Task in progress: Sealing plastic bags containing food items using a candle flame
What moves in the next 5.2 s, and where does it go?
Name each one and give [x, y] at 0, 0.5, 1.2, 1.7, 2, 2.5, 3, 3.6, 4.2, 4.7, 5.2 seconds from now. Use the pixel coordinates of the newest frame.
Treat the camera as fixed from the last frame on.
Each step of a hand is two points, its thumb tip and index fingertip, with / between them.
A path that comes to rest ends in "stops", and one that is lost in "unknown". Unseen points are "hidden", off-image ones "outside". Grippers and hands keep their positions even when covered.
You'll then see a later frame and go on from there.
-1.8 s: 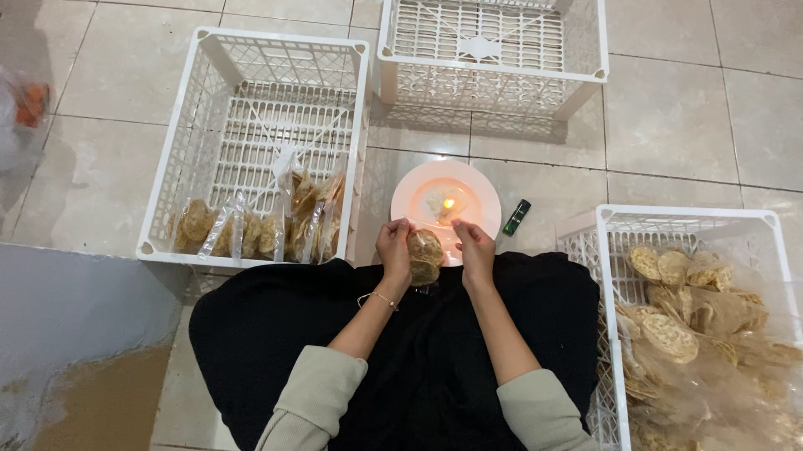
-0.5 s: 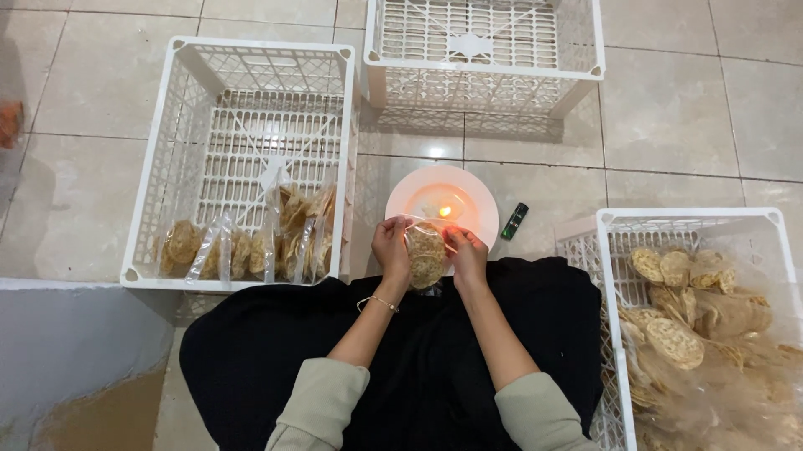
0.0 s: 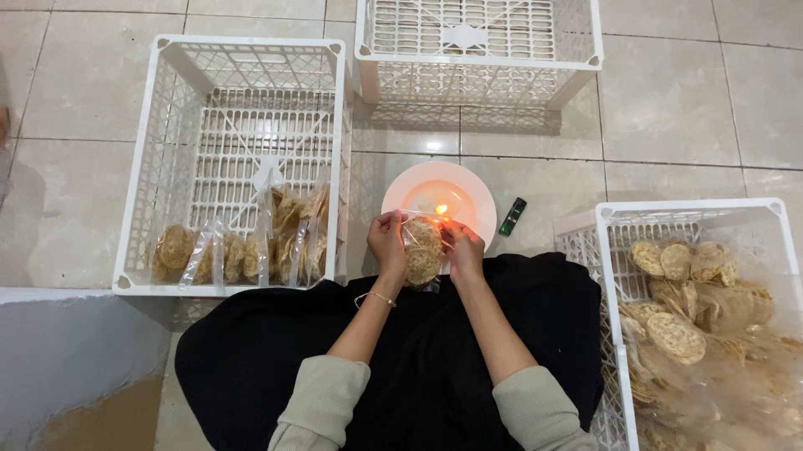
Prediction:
left hand: [398, 210]/[397, 212] [399, 207]/[397, 210] [403, 209]/[401, 211] [404, 207]/[402, 210] [406, 208]/[404, 211] [408, 208]/[405, 210] [409, 209]/[408, 212] [405, 213]/[404, 214] [408, 215]/[409, 217] stops
right hand: [442, 223]/[442, 222] [444, 220]/[443, 220] [447, 220]/[449, 220] [449, 218]/[450, 220] [450, 219]/[451, 221] [453, 219]/[454, 221] [456, 221]/[457, 224] [453, 234]/[455, 227] [451, 228]/[458, 214] [445, 234]/[453, 216] [449, 232]/[466, 210]

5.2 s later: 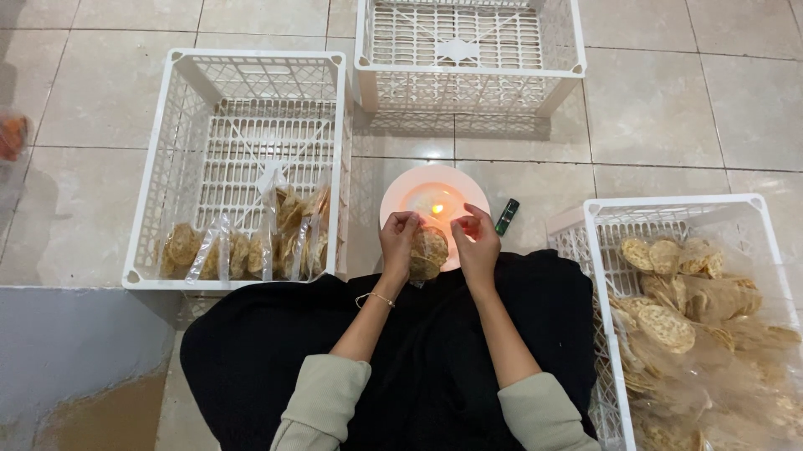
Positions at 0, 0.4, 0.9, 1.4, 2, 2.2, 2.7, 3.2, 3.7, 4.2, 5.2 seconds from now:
right hand: [450, 225]/[465, 204] [446, 229]/[454, 209] [443, 236]/[448, 214] [437, 238]/[443, 229] [448, 228]/[445, 228] [448, 222]/[448, 223] [454, 217]/[453, 220] [454, 213]/[453, 216] [456, 212]/[455, 217] [458, 212]/[458, 217] [465, 216]/[465, 220]

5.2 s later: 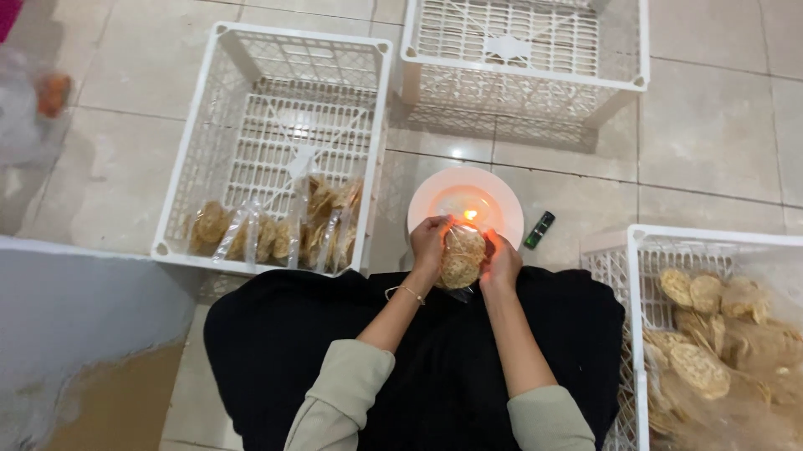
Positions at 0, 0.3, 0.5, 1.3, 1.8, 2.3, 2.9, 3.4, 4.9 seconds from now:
clear plastic bag of round crackers: [462, 257] [459, 259] [455, 261] [456, 268] [460, 272] [462, 271] [472, 276] [548, 317] [455, 273]
left hand: [451, 215]/[448, 218] [448, 219]/[445, 223] [441, 221]/[439, 227] [451, 231]/[448, 232] [455, 234]/[453, 236] [461, 236]/[458, 238] [470, 241]/[467, 241] [556, 277]/[549, 279] [446, 230]/[442, 233]
right hand: [489, 228]/[489, 232] [489, 232]/[489, 236] [483, 236]/[483, 238] [474, 247]/[480, 244] [482, 254]/[489, 233] [477, 250]/[482, 246] [489, 254]/[490, 245] [582, 299]/[587, 292] [483, 252]/[482, 244]

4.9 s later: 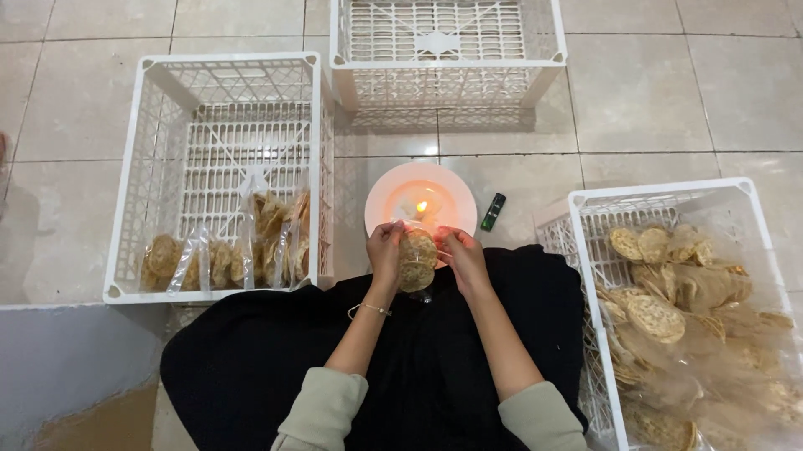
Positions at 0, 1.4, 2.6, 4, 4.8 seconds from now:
right hand: [437, 235]/[438, 229] [441, 214]/[441, 217] [446, 212]/[446, 217] [453, 213]/[452, 217] [437, 219]/[438, 221]

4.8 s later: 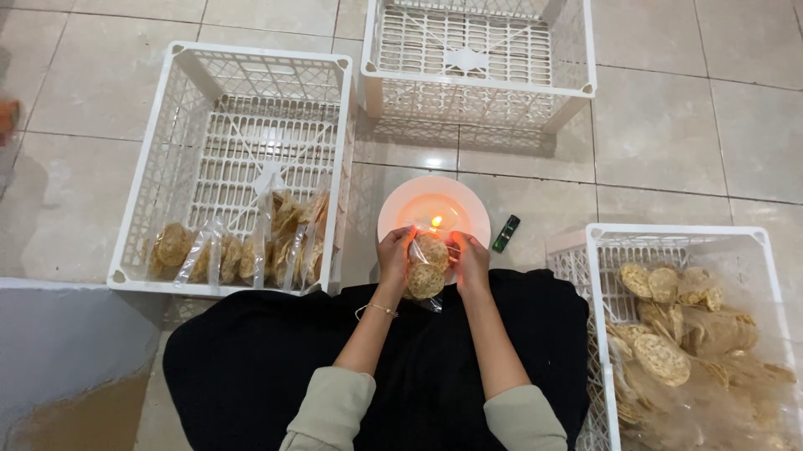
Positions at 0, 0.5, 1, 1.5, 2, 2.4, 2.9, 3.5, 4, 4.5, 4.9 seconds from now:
clear plastic bag of round crackers: [427, 267] [422, 275] [416, 280] [414, 285] [405, 287] [403, 288] [400, 285] [405, 283] [425, 270] [434, 267] [437, 266]
left hand: [414, 226]/[412, 230] [426, 238]/[422, 236] [423, 247]/[421, 243] [424, 254]/[421, 250] [415, 254]/[411, 251] [411, 255]/[408, 253] [409, 247]/[405, 249] [406, 238]/[405, 241] [416, 230]/[416, 236] [430, 238]/[423, 230] [435, 239]/[429, 232]
right hand: [450, 233]/[450, 236] [437, 245]/[445, 236] [429, 253]/[438, 243] [431, 255]/[437, 252] [416, 261]/[420, 258] [416, 261]/[419, 258] [420, 262]/[421, 260] [427, 258]/[428, 254] [454, 243]/[450, 251] [460, 230]/[456, 238] [466, 232]/[460, 240]

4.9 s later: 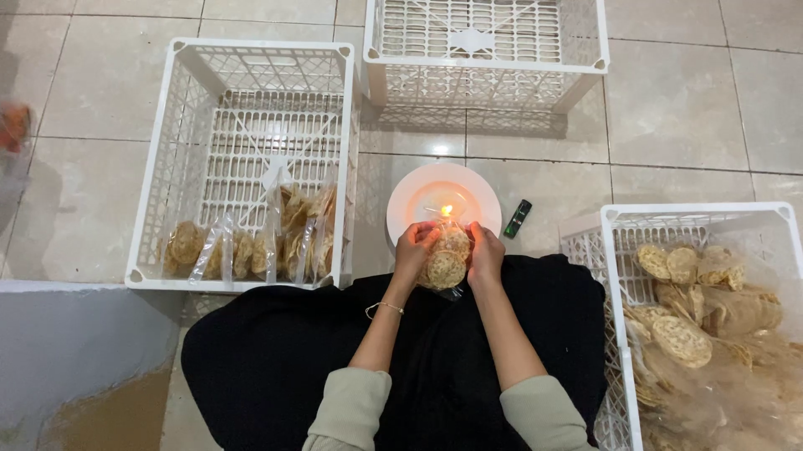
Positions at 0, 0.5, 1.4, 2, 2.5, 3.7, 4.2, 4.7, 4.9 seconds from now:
clear plastic bag of round crackers: [445, 257] [448, 256] [453, 257] [454, 258] [447, 255] [439, 265] [440, 269] [438, 273] [432, 276]
left hand: [442, 229]/[435, 223] [444, 230]/[438, 224] [450, 232]/[444, 225] [451, 233]/[445, 225] [432, 222]/[430, 220] [441, 227]/[441, 232] [448, 234]/[447, 239] [444, 236]/[444, 240] [436, 239]/[435, 244]
right hand: [474, 222]/[468, 230] [477, 223]/[471, 230] [483, 224]/[477, 230] [486, 224]/[481, 231] [474, 222]/[471, 228] [449, 233]/[454, 216] [449, 236]/[455, 216] [446, 238]/[451, 220] [438, 243]/[442, 225]

